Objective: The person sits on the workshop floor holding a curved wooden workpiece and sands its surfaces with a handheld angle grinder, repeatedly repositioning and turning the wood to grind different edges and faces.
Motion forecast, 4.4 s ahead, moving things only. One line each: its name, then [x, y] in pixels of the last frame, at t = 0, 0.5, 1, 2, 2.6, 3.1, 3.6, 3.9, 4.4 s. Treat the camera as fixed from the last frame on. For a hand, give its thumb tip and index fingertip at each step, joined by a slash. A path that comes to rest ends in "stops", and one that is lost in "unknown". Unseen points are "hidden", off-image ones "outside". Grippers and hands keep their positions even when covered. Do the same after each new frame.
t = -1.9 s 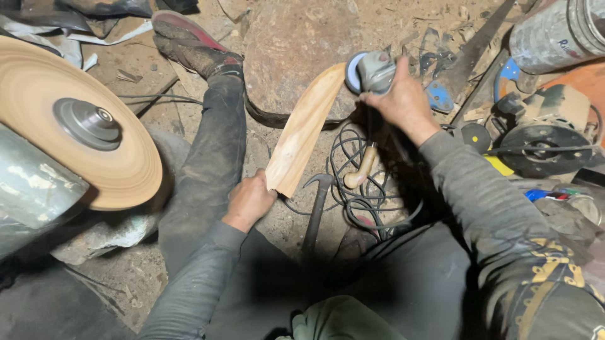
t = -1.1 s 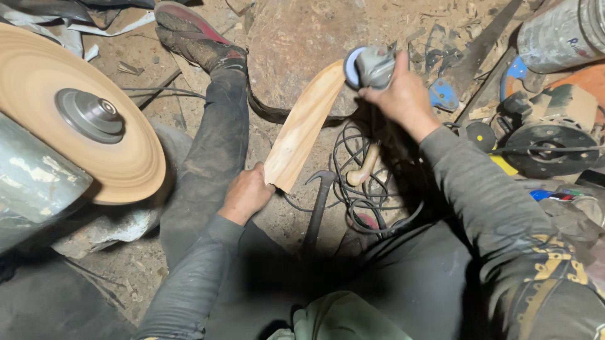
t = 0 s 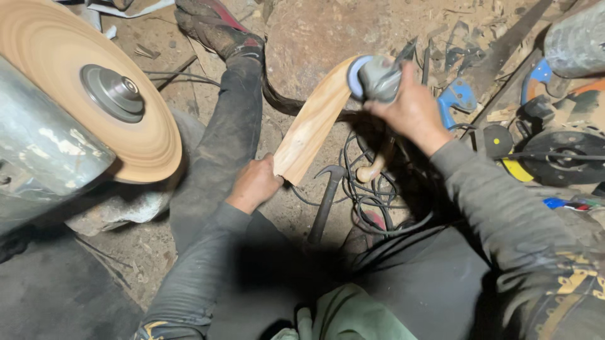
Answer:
curved wooden workpiece: [318, 113] [317, 112] [317, 107] [350, 91] [349, 65] [322, 84] [318, 105] [316, 105] [313, 103]
handheld angle grinder: [381, 81] [366, 100] [444, 65] [533, 103] [521, 98] [506, 95] [384, 127] [330, 167] [321, 171]
left hand: [278, 179]/[271, 164] [278, 178]/[270, 164] [297, 184]/[286, 170] [320, 100]/[320, 65] [343, 70]/[383, 83] [307, 126]/[318, 126] [277, 152]/[291, 153] [271, 153]/[286, 159] [265, 153]/[281, 152]
right hand: [364, 105]/[399, 63] [356, 128]/[384, 85] [419, 68]/[471, 40] [505, 102]/[571, 86] [492, 103]/[561, 83] [475, 104]/[542, 81] [370, 154]/[402, 111] [326, 191]/[343, 142] [321, 200]/[337, 152]

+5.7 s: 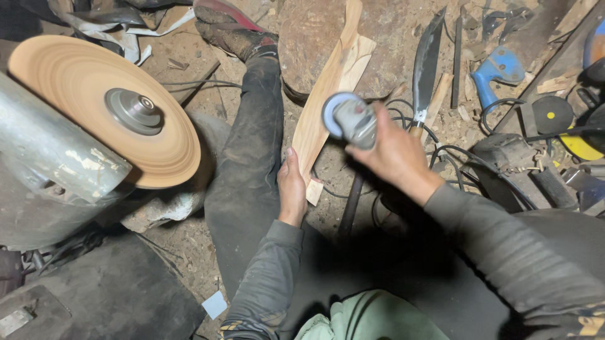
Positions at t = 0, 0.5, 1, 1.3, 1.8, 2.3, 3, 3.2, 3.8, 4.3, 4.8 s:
handheld angle grinder: [357, 124] [342, 149] [397, 89] [371, 114] [366, 121] [383, 99] [384, 94] [381, 105] [388, 91] [342, 159] [339, 164]
right hand: [350, 152]/[377, 105] [341, 177]/[357, 128] [377, 112]/[421, 71] [361, 142]/[393, 100] [356, 149]/[384, 106] [365, 125]/[403, 83] [368, 119]/[406, 78] [365, 131]/[401, 90] [370, 115]/[412, 70] [338, 187]/[360, 134] [336, 192]/[357, 142]

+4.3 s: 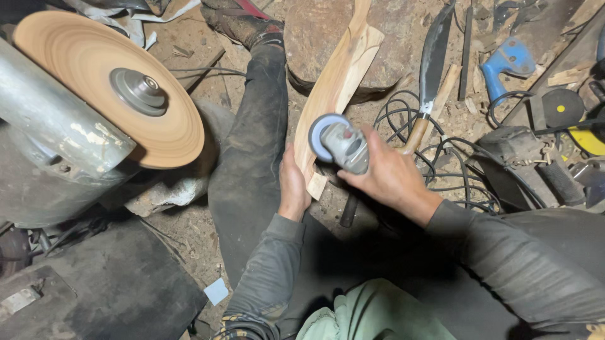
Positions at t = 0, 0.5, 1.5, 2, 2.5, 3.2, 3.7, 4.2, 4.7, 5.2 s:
handheld angle grinder: [346, 147] [343, 152] [338, 166] [337, 171] [343, 163] [335, 170] [333, 170] [349, 148] [335, 160] [336, 158]
left hand: [288, 146]/[305, 139] [286, 144]/[304, 137] [278, 144]/[300, 138] [276, 142]/[295, 136] [273, 141]/[298, 136] [275, 140]/[298, 135] [275, 140]/[294, 135] [290, 138]/[304, 134] stops
right hand: [341, 176]/[365, 122] [340, 181]/[362, 130] [337, 193]/[351, 143] [339, 199]/[352, 149] [341, 191]/[359, 140] [337, 199]/[352, 149] [333, 197]/[348, 147] [343, 178]/[370, 125] [333, 190]/[348, 143] [333, 187]/[353, 142]

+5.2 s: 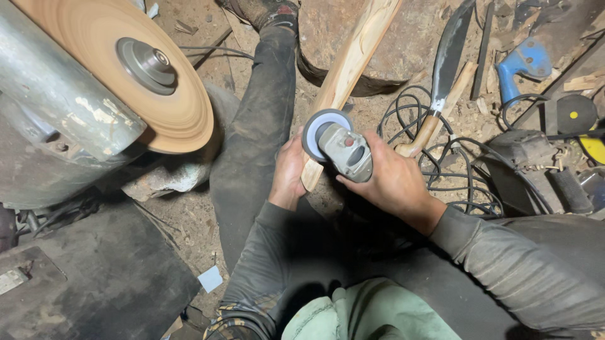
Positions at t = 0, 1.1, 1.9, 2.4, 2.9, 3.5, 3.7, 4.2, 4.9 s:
curved wooden workpiece: [343, 73] [330, 105] [327, 110] [331, 105] [332, 106] [327, 104] [327, 103] stops
handheld angle grinder: [346, 151] [339, 164] [385, 82] [339, 157] [321, 178] [351, 143] [351, 146] [323, 175] [340, 153]
left hand: [299, 127]/[316, 127] [288, 150]/[299, 153] [288, 150]/[303, 142] stops
right hand: [341, 181]/[365, 135] [339, 194]/[352, 138] [370, 118]/[412, 63] [338, 186]/[357, 134] [322, 207]/[332, 156] [352, 175]/[371, 122] [348, 178]/[369, 125] [327, 203]/[335, 154] [338, 182]/[357, 129]

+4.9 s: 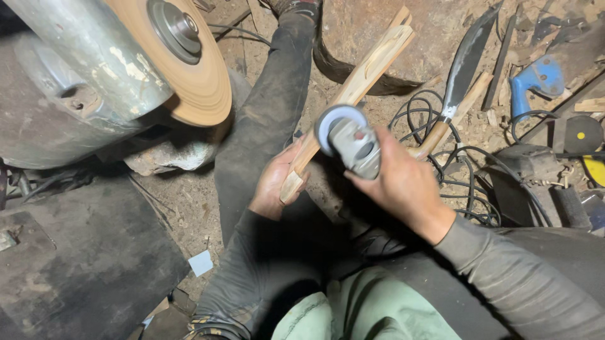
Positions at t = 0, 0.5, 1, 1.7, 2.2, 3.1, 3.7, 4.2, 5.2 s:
handheld angle grinder: [355, 146] [380, 122] [393, 107] [403, 94] [370, 130] [451, 38] [352, 151] [403, 92] [412, 72]
right hand: [349, 176]/[376, 124] [365, 153]/[402, 101] [379, 140]/[420, 91] [386, 128]/[431, 79] [362, 161]/[397, 107] [421, 66]/[482, 12] [349, 181]/[373, 128] [386, 126]/[431, 73] [392, 107]/[441, 53]

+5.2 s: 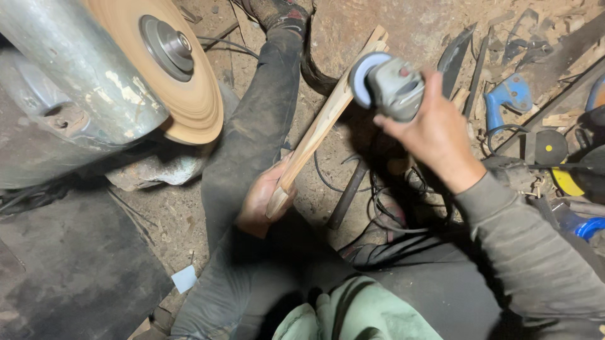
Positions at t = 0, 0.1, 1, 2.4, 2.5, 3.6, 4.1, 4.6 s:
curved wooden workpiece: [329, 114] [328, 114] [328, 113] [323, 124] [335, 130] [341, 132] stops
handheld angle grinder: [396, 90] [411, 69] [334, 167] [419, 111] [438, 100] [339, 192] [346, 185] [331, 202]
left hand: [285, 159]/[297, 155] [286, 158]/[298, 153] [285, 156]/[297, 160] [283, 160]/[286, 178] [285, 166]/[294, 182] [290, 164]/[298, 175] [292, 164]/[297, 178] [292, 167]/[302, 176]
right hand: [378, 122]/[422, 73] [388, 100]/[438, 48] [334, 196]/[350, 147] [392, 136]/[444, 93] [407, 126]/[465, 81] [336, 222]/[356, 170] [342, 215]/[367, 164] [329, 232]/[348, 178]

